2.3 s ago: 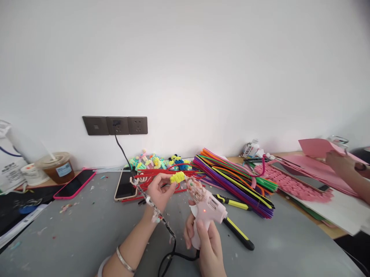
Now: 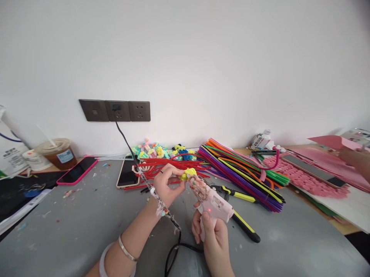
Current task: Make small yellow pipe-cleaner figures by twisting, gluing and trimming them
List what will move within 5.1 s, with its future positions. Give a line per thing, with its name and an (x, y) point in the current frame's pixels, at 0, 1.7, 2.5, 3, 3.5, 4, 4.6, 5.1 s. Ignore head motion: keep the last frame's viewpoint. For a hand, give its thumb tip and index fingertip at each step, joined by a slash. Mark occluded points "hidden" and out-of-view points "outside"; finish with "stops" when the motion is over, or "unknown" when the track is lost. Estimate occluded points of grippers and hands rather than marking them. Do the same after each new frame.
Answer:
pink hot glue gun: (212, 205) (51, 214) (85, 220) stops
small yellow pipe-cleaner figure: (188, 174) (187, 174) (190, 176) (192, 178) (190, 177) (191, 178) (196, 191) (196, 194)
right hand: (205, 211)/(196, 229) (54, 250)/(79, 211) unknown

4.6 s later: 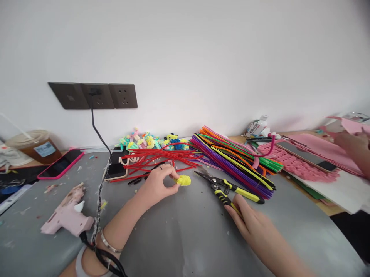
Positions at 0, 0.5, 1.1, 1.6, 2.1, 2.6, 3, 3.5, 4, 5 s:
black and yellow pliers: (225, 194) (221, 195) (215, 199) (215, 200) (216, 202) (215, 203) (214, 204) (214, 206) (212, 207) (208, 203)
left hand: (175, 184)/(176, 182) (176, 186)/(179, 185) (177, 187)/(178, 185) (178, 188)/(177, 185) (177, 187)/(176, 185) (178, 189)/(181, 182) (178, 189)/(179, 181) (178, 191)/(177, 184) (179, 193)/(180, 184) (166, 171)/(170, 171)
right hand: (225, 205)/(235, 214) (226, 213)/(234, 226) (221, 214)/(231, 228) (222, 217)/(232, 231) (222, 220)/(233, 234) (220, 220)/(232, 234) (218, 222)/(231, 235) (215, 226)/(219, 226) (214, 225)/(217, 226) (189, 161)/(187, 163)

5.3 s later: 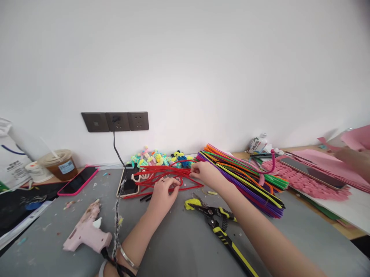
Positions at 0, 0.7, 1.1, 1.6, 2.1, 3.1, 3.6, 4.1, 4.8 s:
red pipe cleaner: (176, 170) (211, 153) (200, 162) (194, 164) (187, 156) (191, 161) (202, 164) (203, 167) (209, 178)
left hand: (177, 187)/(180, 187) (180, 184)/(179, 177) (181, 180)/(181, 180) (183, 181)/(184, 183) (191, 186)/(190, 193) (190, 187)/(183, 199) (180, 181)/(179, 179) (178, 178)/(178, 177) (177, 175)/(176, 179)
right hand: (192, 174)/(193, 176) (186, 166)/(189, 171) (187, 170)/(189, 174) (187, 172)/(187, 176) (187, 174)/(188, 179) (186, 176)/(187, 180) (187, 173)/(189, 176) (186, 174)/(190, 178) (182, 182)/(186, 182)

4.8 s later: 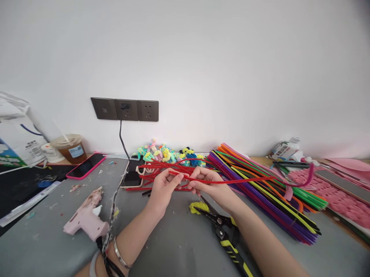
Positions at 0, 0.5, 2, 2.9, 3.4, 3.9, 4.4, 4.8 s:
red pipe cleaner: (223, 182) (212, 170) (213, 174) (201, 170) (207, 167) (210, 171) (229, 182) (224, 185)
left hand: (184, 174)/(182, 178) (187, 178)/(182, 182) (192, 181)/(188, 186) (204, 204)/(198, 209) (193, 188)/(190, 187) (188, 186)/(190, 191) (190, 185)/(193, 188) (189, 182)/(193, 190)
right hand: (189, 182)/(194, 182) (190, 182)/(191, 184) (193, 183)/(195, 188) (196, 194)/(197, 192) (192, 178)/(196, 180) (194, 181)/(197, 178) (210, 190)/(214, 194) (207, 195)/(208, 198)

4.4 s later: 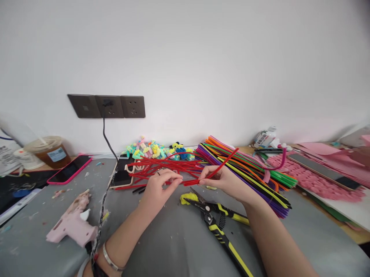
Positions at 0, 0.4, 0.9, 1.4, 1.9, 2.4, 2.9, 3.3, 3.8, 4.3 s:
red pipe cleaner: (214, 172) (210, 175) (211, 180) (211, 182) (212, 171) (213, 164) (198, 156) (193, 160) (214, 154) (221, 154)
left hand: (179, 179)/(182, 182) (177, 176)/(182, 183) (178, 179)/(182, 185) (178, 179)/(182, 186) (182, 181)/(184, 181) (163, 166)/(167, 163) (164, 166)/(166, 167) (169, 169)/(173, 171) (162, 164)/(155, 176) (153, 161)/(155, 174)
right hand: (197, 182)/(201, 185) (195, 186)/(196, 189) (197, 192)/(199, 194) (198, 194)/(199, 196) (197, 176)/(198, 179) (193, 168)/(200, 172) (187, 158)/(189, 156) (183, 161)/(185, 161) (203, 150)/(207, 151) (208, 149)/(212, 150)

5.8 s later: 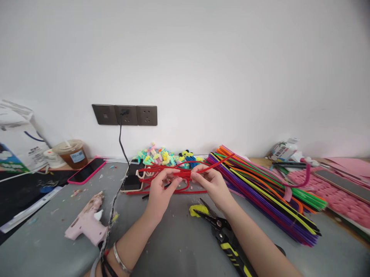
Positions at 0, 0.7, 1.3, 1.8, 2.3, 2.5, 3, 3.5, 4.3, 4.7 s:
red pipe cleaner: (208, 168) (212, 166) (203, 173) (206, 177) (204, 176) (204, 174) (199, 179) (200, 179) (198, 172) (199, 169)
left hand: (180, 177)/(179, 173) (175, 172)/(174, 174) (183, 178)/(182, 177) (182, 178)/(178, 179) (183, 178)/(179, 179) (184, 180)/(180, 181) (195, 200)/(190, 200) (193, 196)/(190, 198) (187, 182)/(188, 186) (184, 178)/(185, 181)
right hand: (191, 172)/(193, 176) (199, 165)/(200, 170) (187, 179)/(188, 182) (186, 183)/(186, 185) (187, 181)/(186, 184) (188, 181)/(190, 184) (193, 190)/(195, 190) (193, 188)/(197, 183) (194, 175)/(194, 176) (199, 167)/(200, 168)

